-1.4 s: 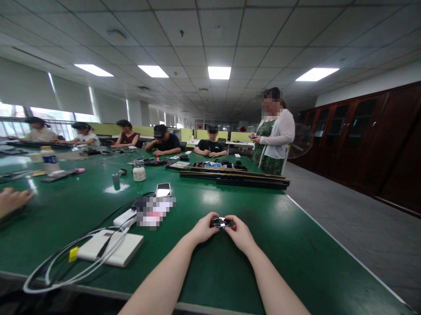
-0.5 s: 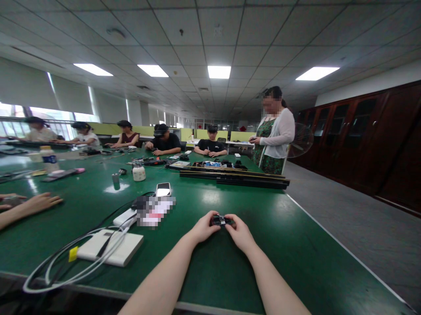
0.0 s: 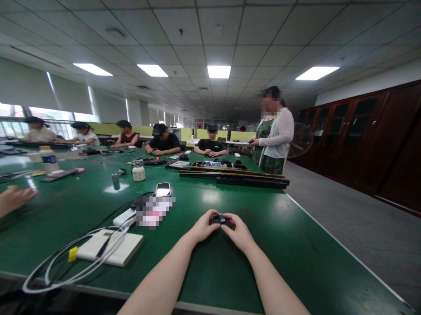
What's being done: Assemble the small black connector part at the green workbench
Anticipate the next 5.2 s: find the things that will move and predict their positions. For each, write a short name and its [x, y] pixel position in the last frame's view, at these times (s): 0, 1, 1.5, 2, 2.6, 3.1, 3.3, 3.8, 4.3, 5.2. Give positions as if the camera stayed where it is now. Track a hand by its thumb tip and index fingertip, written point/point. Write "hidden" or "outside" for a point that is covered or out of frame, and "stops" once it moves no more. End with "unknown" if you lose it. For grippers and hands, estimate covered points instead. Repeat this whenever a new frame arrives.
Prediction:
small silver metal clip: [223, 220] [225, 221] [227, 218] [233, 214] [237, 212] [240, 211] [240, 211] [240, 211] [238, 213] [223, 223]
right hand: [224, 226]/[222, 217] [225, 224]/[224, 220] [228, 220]/[226, 217] [233, 216]/[232, 212] [238, 214]/[237, 209] [240, 212]/[240, 208] [241, 212]/[240, 207] [241, 212]/[240, 207] [238, 214]/[237, 210] [225, 226]/[222, 222]

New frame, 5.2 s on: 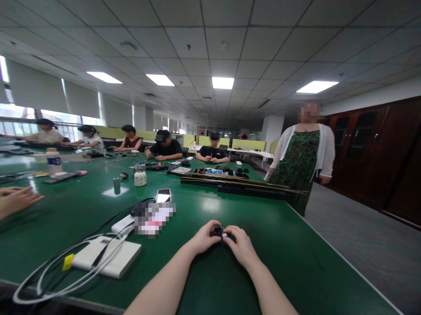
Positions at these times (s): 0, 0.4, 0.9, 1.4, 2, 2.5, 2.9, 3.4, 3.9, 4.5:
small silver metal clip: [224, 234] [224, 235] [223, 234] [223, 231] [223, 231] [223, 231] [223, 232] [224, 234] [224, 232] [230, 228]
right hand: [226, 238]/[223, 233] [225, 238]/[223, 234] [227, 241]/[224, 228] [227, 237]/[226, 226] [228, 234]/[226, 227] [228, 235]/[226, 226] [224, 239]/[224, 230] [225, 238]/[224, 232] [226, 237]/[224, 231] [231, 230]/[229, 224]

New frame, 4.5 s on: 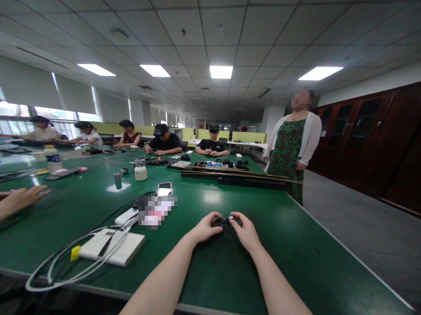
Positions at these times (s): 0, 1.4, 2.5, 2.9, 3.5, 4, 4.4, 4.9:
small silver metal clip: [231, 218] [245, 211] [230, 221] [225, 222] [225, 227] stops
right hand: [231, 219]/[230, 214] [244, 212]/[244, 206] [231, 224]/[230, 220] [227, 223]/[226, 219] [226, 231]/[223, 227] [226, 232]/[223, 227] [229, 233]/[226, 223] [230, 234]/[227, 222]

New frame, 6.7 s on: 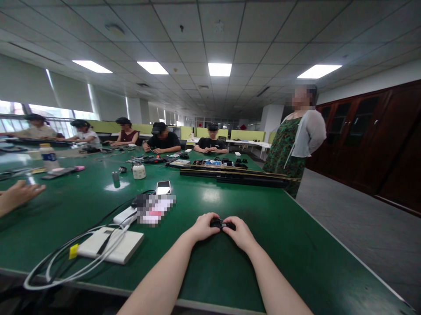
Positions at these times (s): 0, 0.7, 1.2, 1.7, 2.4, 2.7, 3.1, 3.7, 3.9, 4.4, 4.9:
small silver metal clip: [224, 225] [229, 218] [234, 214] [236, 211] [240, 211] [241, 210] [242, 210] [241, 209] [241, 209] [234, 215] [225, 219]
right hand: [225, 228]/[223, 223] [230, 220]/[228, 215] [235, 216]/[232, 210] [237, 214]/[235, 208] [240, 212]/[239, 207] [241, 212]/[240, 206] [242, 211]/[242, 206] [241, 211]/[241, 206] [241, 212]/[240, 206] [235, 218]/[232, 212] [227, 221]/[224, 216]

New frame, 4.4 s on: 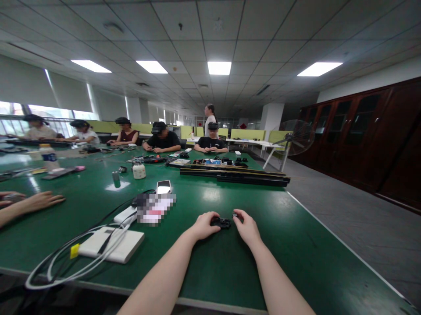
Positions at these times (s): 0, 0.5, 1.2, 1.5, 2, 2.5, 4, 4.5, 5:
small silver metal clip: [235, 214] [226, 218] [224, 224] stops
right hand: [235, 217]/[232, 211] [227, 220]/[225, 215] [225, 227]/[222, 223] [226, 229]/[224, 219] stops

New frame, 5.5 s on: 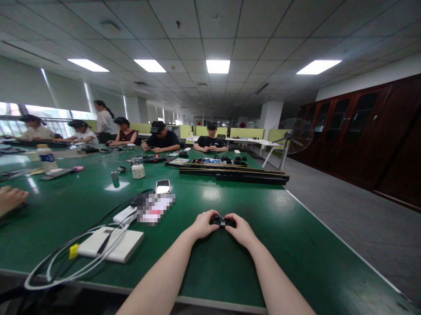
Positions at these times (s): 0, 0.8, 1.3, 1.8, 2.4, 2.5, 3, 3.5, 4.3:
small silver metal clip: [222, 222] [224, 221] [224, 222] [224, 222] [225, 220] [225, 220] [229, 214] [234, 211] [238, 208]
right hand: [227, 227]/[224, 219] [226, 227]/[223, 220] [225, 226]/[224, 220] [224, 226]/[224, 221] [226, 224]/[224, 220] [226, 223]/[224, 219] [230, 216]/[229, 212] [235, 213]/[234, 207] [238, 210]/[238, 205]

